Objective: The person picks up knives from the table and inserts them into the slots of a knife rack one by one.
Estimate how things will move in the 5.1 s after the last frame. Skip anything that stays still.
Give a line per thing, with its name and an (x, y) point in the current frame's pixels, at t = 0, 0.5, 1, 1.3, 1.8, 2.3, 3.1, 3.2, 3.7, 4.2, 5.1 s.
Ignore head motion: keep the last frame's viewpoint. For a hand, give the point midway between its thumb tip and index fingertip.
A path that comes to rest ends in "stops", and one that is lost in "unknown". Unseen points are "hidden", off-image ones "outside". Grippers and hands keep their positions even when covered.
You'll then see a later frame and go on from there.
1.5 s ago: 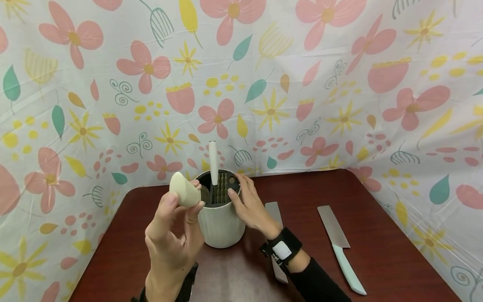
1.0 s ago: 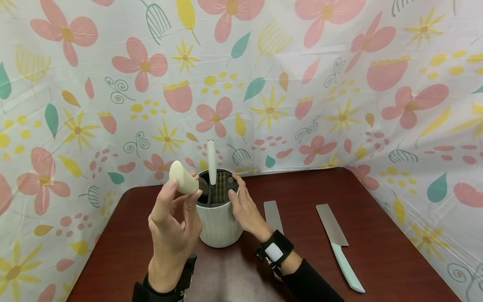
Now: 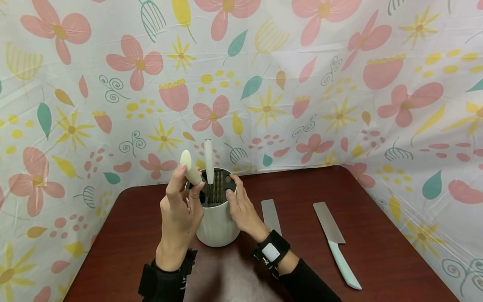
knife with pale yellow handle: (195, 177) (198, 175) (203, 175) (205, 177) (206, 175) (207, 173) stops
left hand: (200, 176) (204, 172) (210, 172) (212, 174) (215, 172) (216, 168) (218, 165) stops

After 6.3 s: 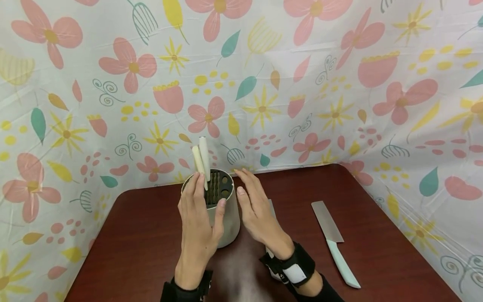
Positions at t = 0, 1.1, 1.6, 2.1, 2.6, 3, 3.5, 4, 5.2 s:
knife with pale pink handle: (272, 208) (272, 208) (272, 208) (272, 208) (272, 208) (272, 208) (259, 240) (260, 239) (259, 233)
left hand: (220, 187) (240, 229) (250, 243) (255, 248) (265, 255) (277, 266) (301, 284) (312, 291) (287, 259)
right hand: (243, 180) (274, 204) (279, 216) (276, 222) (272, 220) (271, 234) (275, 250) (280, 258) (284, 242)

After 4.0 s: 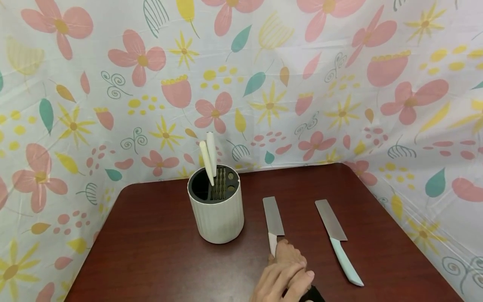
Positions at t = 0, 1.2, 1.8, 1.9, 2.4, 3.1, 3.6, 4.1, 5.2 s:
knife with pale pink handle: (273, 233) (277, 226) (281, 220) (283, 218) (285, 211) (289, 208) (296, 221) hidden hidden
left hand: (321, 287) (296, 255) (275, 239) (273, 238) (269, 235) (266, 237) (272, 238) (273, 242) (268, 248)
right hand: (284, 255) (289, 239) (292, 225) (292, 223) (291, 215) (286, 206) (276, 212) (266, 230) (261, 242)

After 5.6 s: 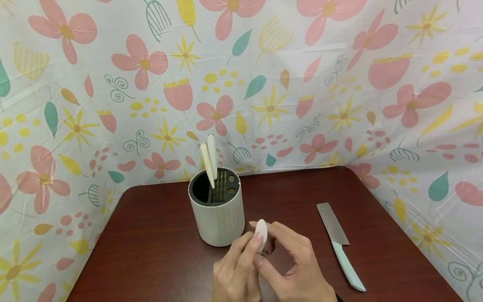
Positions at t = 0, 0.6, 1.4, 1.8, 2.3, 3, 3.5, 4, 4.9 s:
knife with pale pink handle: (261, 237) (241, 231) (212, 221) (206, 215) (204, 208) (203, 187) (206, 172) (209, 168) (212, 162)
left hand: (264, 247) (251, 239) (221, 234) (208, 230) (206, 226) (209, 193) (212, 172) (215, 169) (219, 161)
right hand: (259, 240) (269, 206) (246, 190) (239, 185) stops

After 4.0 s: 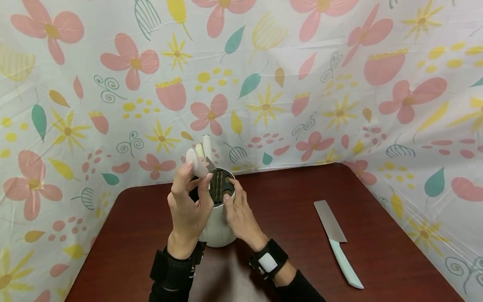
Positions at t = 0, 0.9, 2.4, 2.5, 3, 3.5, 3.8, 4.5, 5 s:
knife with pale pink handle: (202, 170) (205, 164) (213, 163) (213, 164) (214, 165) (216, 165) (216, 165) (218, 151) (217, 146)
left hand: (208, 171) (213, 162) (222, 158) (222, 159) (224, 162) (225, 163) (226, 162) (226, 157) (226, 154)

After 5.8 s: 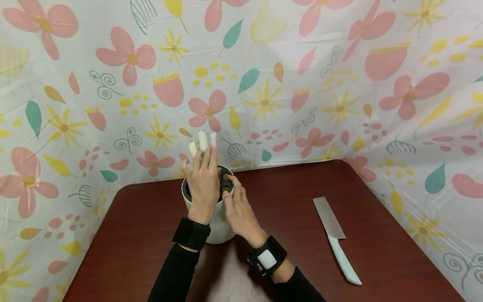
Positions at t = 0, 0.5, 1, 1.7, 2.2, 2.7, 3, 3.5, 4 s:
left hand: (225, 156) (224, 161) (228, 180) (247, 242) (266, 249) (299, 273) (314, 283) (328, 300) (327, 296)
right hand: (234, 183) (235, 182) (254, 191) (296, 226) (310, 224) (336, 235) (341, 248) (347, 261) (350, 262)

